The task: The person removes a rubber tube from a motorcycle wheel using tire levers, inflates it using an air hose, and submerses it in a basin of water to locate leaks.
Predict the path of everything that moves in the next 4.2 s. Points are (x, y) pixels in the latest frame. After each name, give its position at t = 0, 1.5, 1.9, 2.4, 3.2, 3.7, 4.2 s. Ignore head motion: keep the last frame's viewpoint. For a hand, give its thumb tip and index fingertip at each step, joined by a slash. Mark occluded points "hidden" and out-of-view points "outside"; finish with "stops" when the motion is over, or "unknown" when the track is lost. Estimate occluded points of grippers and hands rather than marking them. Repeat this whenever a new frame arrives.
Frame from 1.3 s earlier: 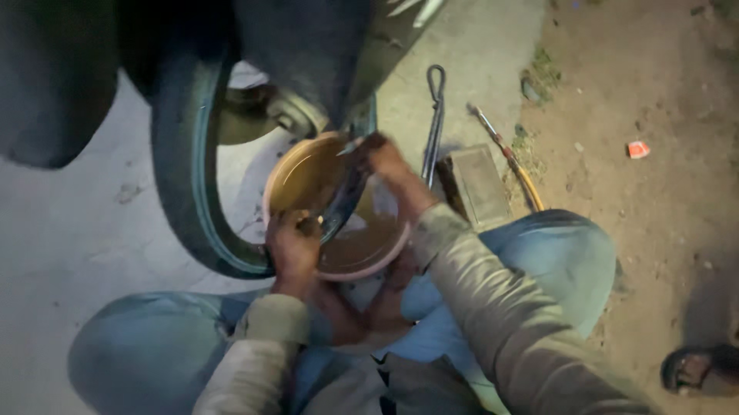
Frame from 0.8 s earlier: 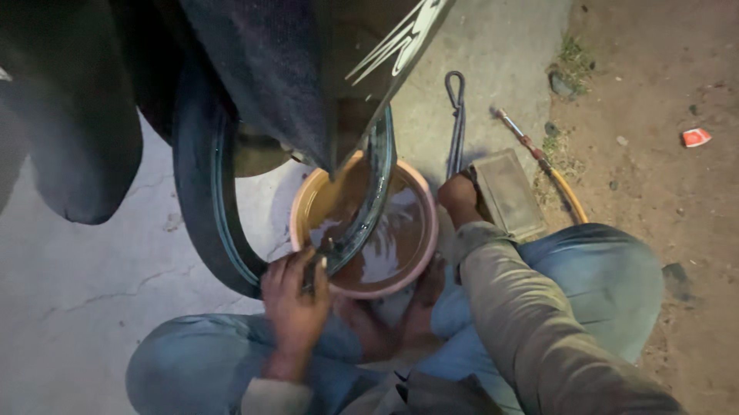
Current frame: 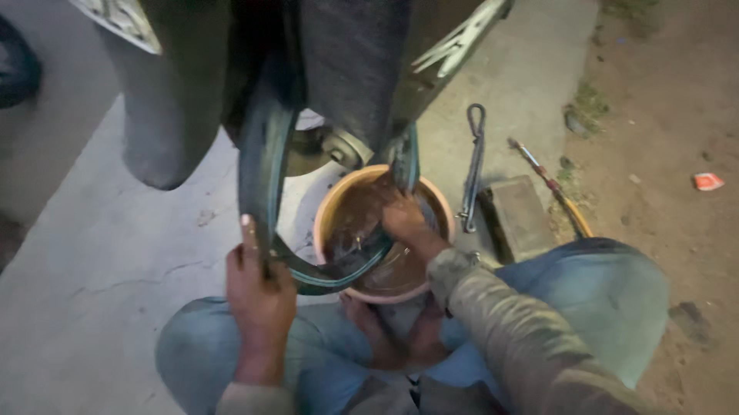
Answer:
black rubber inner tube with blue stripes: (312, 277) (279, 266) (336, 271) (290, 298) (335, 291) (354, 255) (330, 298)
left hand: (274, 257)/(247, 216) (274, 240)/(212, 192) (313, 99)/(286, 52) (288, 247)/(247, 214) (278, 123)/(264, 109) (337, 249)/(343, 255) (299, 279)/(288, 260)
right hand: (379, 210)/(371, 197) (398, 202)/(384, 191) (410, 314)/(400, 295) (358, 302)/(356, 291) (431, 285)/(432, 267) (372, 236)/(387, 243) (410, 243)/(412, 244)

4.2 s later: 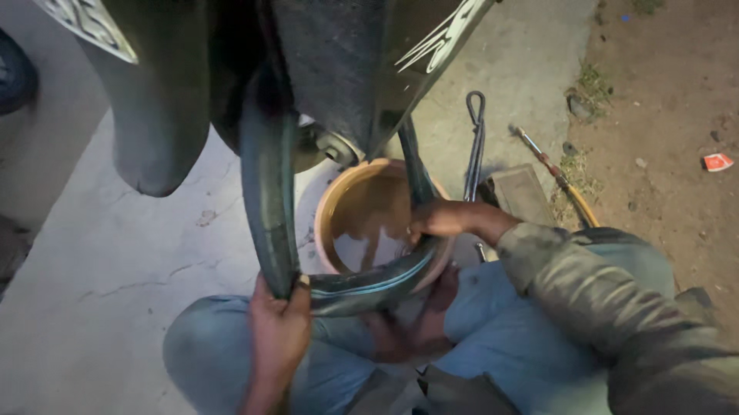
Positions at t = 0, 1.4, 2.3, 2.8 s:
black rubber inner tube with blue stripes: (335, 293) (358, 190) (343, 127) (313, 151)
left hand: (301, 278)/(291, 260) (308, 191)/(303, 168) (331, 172)/(311, 178) (378, 251)/(375, 253)
right hand: (412, 236)/(414, 237) (379, 187)/(376, 185) (427, 103)/(430, 98) (407, 248)/(407, 239)

